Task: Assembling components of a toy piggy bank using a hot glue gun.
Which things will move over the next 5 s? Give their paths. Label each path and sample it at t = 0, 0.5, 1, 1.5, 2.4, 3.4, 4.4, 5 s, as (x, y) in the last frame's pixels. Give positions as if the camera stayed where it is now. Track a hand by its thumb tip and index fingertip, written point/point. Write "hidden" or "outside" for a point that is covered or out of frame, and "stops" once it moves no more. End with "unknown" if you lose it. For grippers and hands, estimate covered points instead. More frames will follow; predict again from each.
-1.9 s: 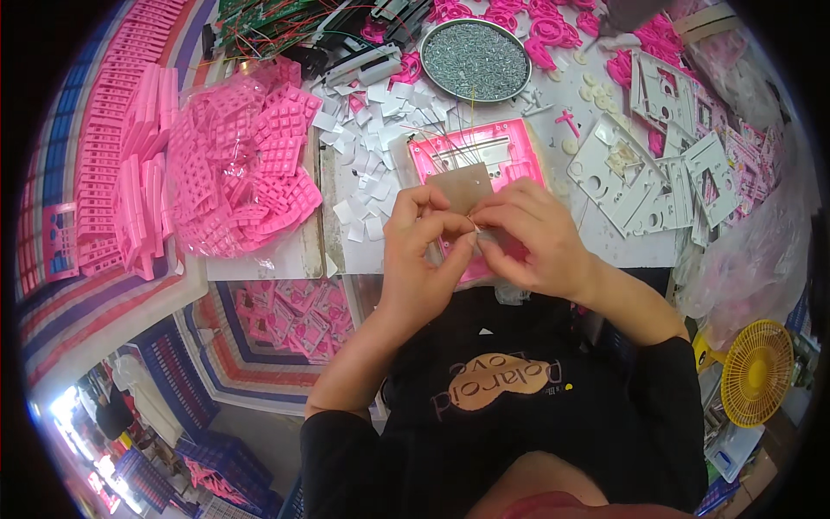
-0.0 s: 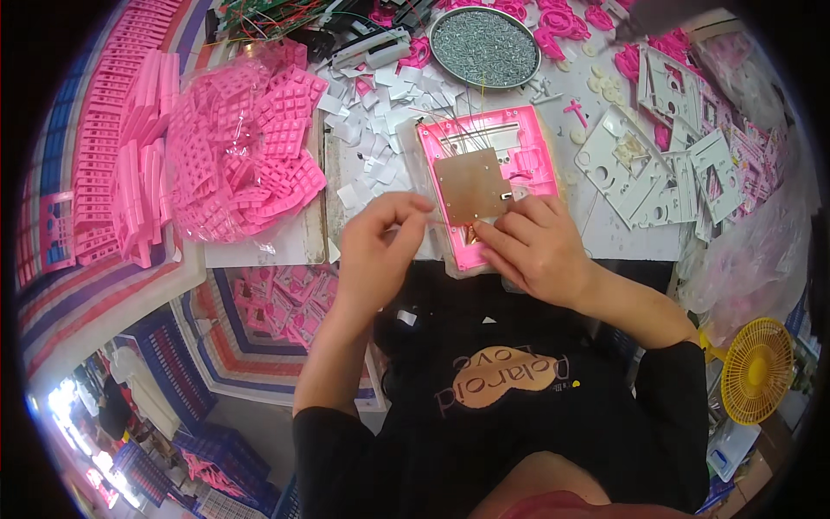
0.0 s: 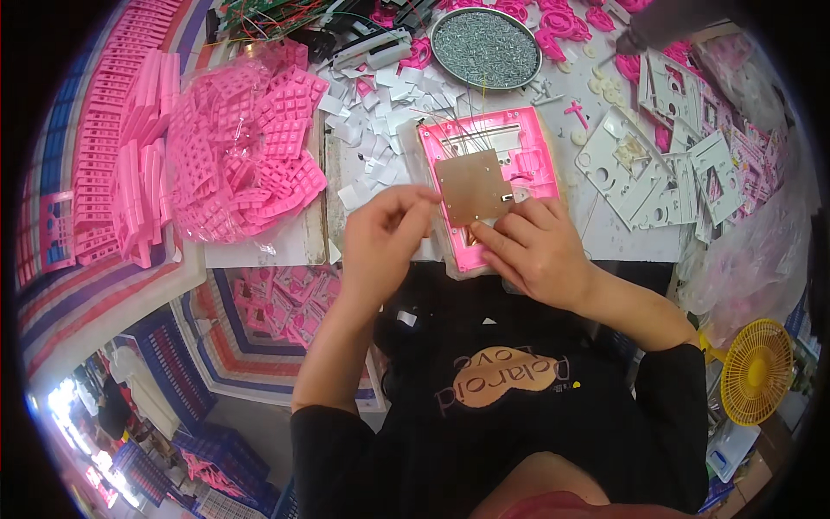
left hand: (429, 212)/(429, 217) (460, 199)/(458, 189) (498, 227)/(506, 211) (536, 203)/(545, 169) (499, 273)/(537, 250) (458, 133)/(436, 120) (477, 147)/(476, 141) (491, 167)/(489, 158)
right hand: (492, 257)/(479, 230) (499, 272)/(478, 242) (531, 264)/(526, 244) (528, 281)/(530, 272) (557, 257)/(553, 245) (489, 160)/(489, 146) (511, 184)/(513, 175) (521, 194)/(526, 185)

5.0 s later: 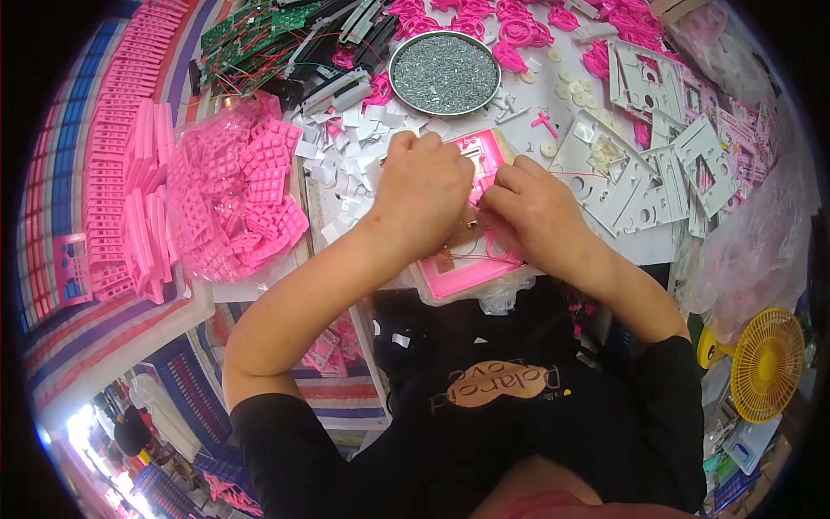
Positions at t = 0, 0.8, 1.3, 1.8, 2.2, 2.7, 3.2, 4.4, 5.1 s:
left hand: (459, 193)/(457, 183) (457, 180)/(447, 172) (456, 179)/(448, 170) (456, 177)/(449, 172) (460, 174)/(453, 169) (382, 140)/(375, 138) (385, 165)/(372, 162) (437, 198)/(433, 189) (435, 198)/(427, 192)
right hand: (490, 216)/(494, 206) (480, 192)/(483, 180) (478, 188)/(479, 178) (495, 212)/(482, 199) (487, 209)/(470, 190) (503, 219)/(479, 202) (514, 199)/(488, 182) (454, 193)/(448, 191) (455, 195)/(455, 184)

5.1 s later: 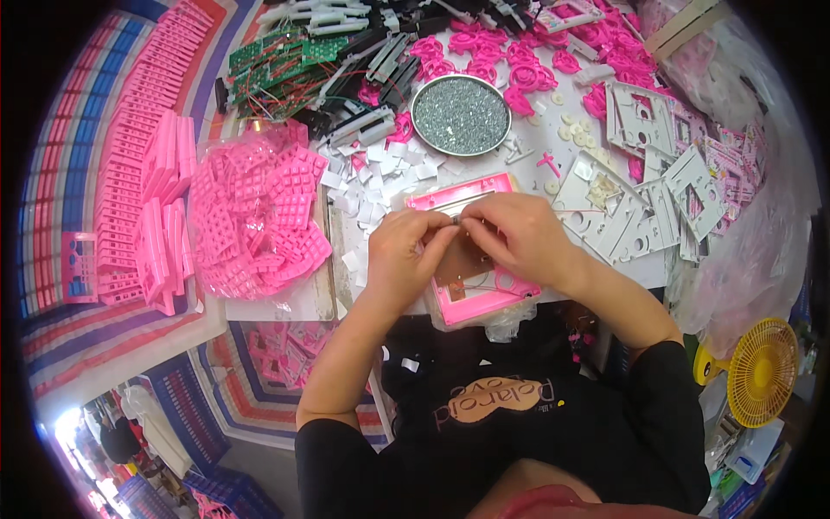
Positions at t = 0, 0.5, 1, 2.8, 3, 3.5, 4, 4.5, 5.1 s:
black and grey roller mechanism: hidden hidden hidden (460, 244) (458, 247) (461, 245) (471, 238) (475, 238) (482, 249)
grey electric screwdriver: (566, 59) (566, 59) (566, 59) (566, 59) (566, 59) (582, 43) (594, 32) (638, 86) (566, 219)
left hand: (452, 230)/(445, 224) (449, 243)/(451, 235) (444, 233)/(442, 224) (439, 244)/(446, 230) (445, 238)/(441, 231) (456, 227)/(450, 218) (461, 125)/(452, 112) (456, 266)/(448, 230) (461, 274)/(445, 236)
right hand: (471, 228)/(471, 218) (460, 143)/(447, 116) (452, 10)/outside (484, 246)/(466, 225) (484, 249)/(464, 230) (487, 263)/(473, 230) outside (578, 92)/(553, 47) (480, 262)/(477, 208)

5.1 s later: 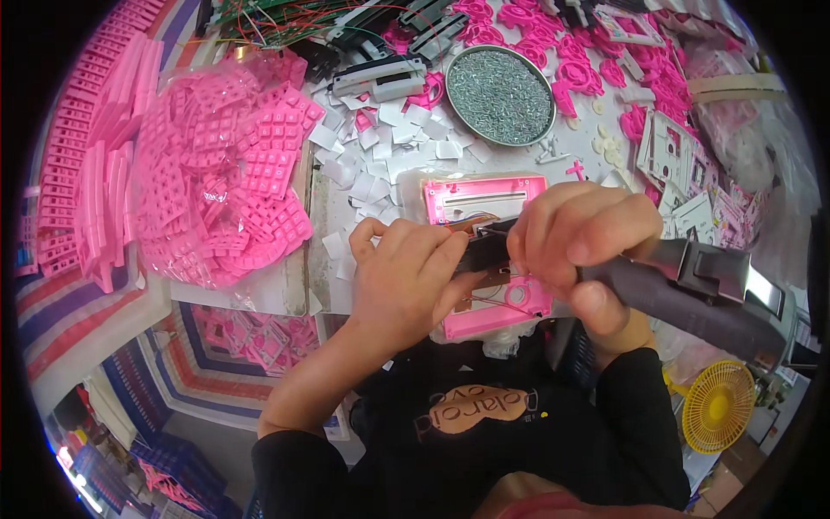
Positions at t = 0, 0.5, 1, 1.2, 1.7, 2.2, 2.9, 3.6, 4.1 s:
black and grey roller mechanism: (485, 249) (492, 248) (494, 249) (493, 250) (488, 247) (493, 197) (479, 205) (485, 201) (488, 203)
grey electric screwdriver: (677, 298) (671, 343) (662, 369) (671, 366) (711, 35) (711, 35) (711, 35) (711, 35) hidden
left hand: (467, 281)/(463, 237) (470, 282)/(466, 238) (470, 284)/(467, 242) (471, 282)/(465, 241) (470, 273)/(461, 229) (463, 257)/(458, 202) (458, 253)/(464, 199) (454, 255)/(480, 209) (452, 257)/(479, 222)
right hand: (576, 325)/(583, 252) (547, 341)/(564, 293) (531, 337)/(541, 301) (517, 336)/(525, 296) (517, 273)/(496, 220) (509, 174)/(533, 175) (505, 222)/(492, 184) (521, 231)/(507, 193) (528, 233)/(512, 198)

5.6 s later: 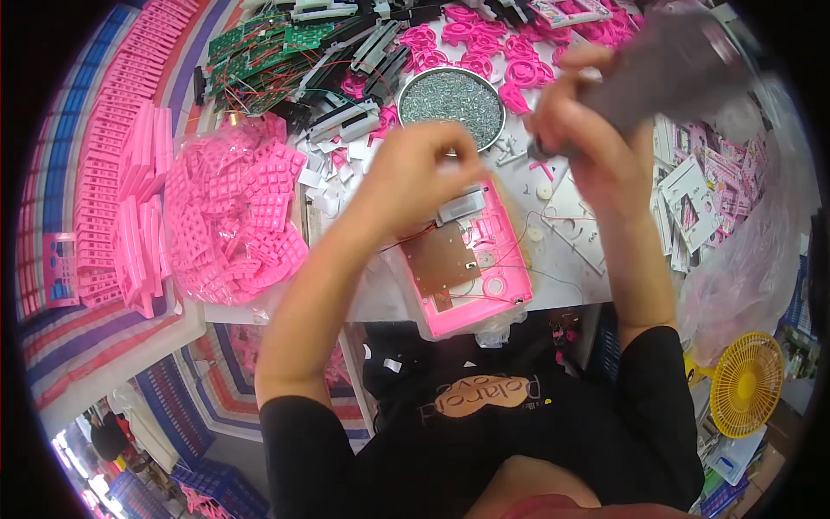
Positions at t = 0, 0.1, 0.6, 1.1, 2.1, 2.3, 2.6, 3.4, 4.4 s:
grey electric screwdriver: (659, 75) (686, 161) (676, 217) (579, 129) hidden hidden hidden outside outside
pink heart-shaped knob: hidden hidden hidden hidden (553, 122) (495, 270) (487, 261) stops
left hand: (474, 168)/(463, 165) (476, 223)/(474, 214) (474, 244)/(472, 235) (457, 223)/(450, 205) (371, 343)/(356, 305) (459, 290)/(462, 249) (469, 306)/(476, 266) (126, 227)/(95, 235) (407, 223)/(360, 150)
right hand: (563, 97)/(550, 53) (583, 172)/(582, 111) (560, 240)/(568, 179) (461, 157)/(477, 139) (569, 132)/(571, 133) (514, 264)/(510, 253) (490, 250)/(483, 242) (489, 270)/(489, 261) (651, 407)/(671, 396)

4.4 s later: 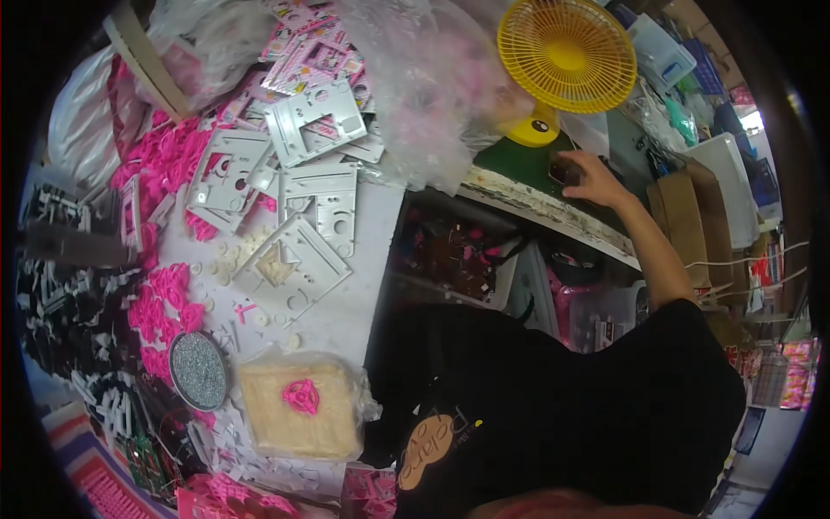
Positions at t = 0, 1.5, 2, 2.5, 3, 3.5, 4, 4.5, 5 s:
pink panel frame with keypad holes: hidden (277, 468) (257, 436) (256, 438) (283, 451) (261, 461) (256, 445) (262, 445) (257, 457)
cartoon-printed faceplate with white back: (315, 121) (315, 121) (282, 101) (236, 324) (285, 466) (267, 473) (279, 464) (278, 457) (274, 464)
left hand: (260, 449)/(216, 445) (260, 487)/(247, 469) (269, 472)/(238, 474) (269, 478)/(257, 460) (285, 495)/(289, 479) (270, 485)/(227, 512) (302, 453)/(246, 478) (303, 441)/(251, 471) (246, 506)/(237, 481)
right hand: (563, 185)/(558, 156) (355, 157)/(332, 141) (331, 103)/(301, 100) (199, 282)/(198, 288) (230, 479)/(199, 468) (272, 453)/(262, 441) (286, 480)/(249, 463) (307, 478)/(250, 456) (310, 449)/(264, 433)

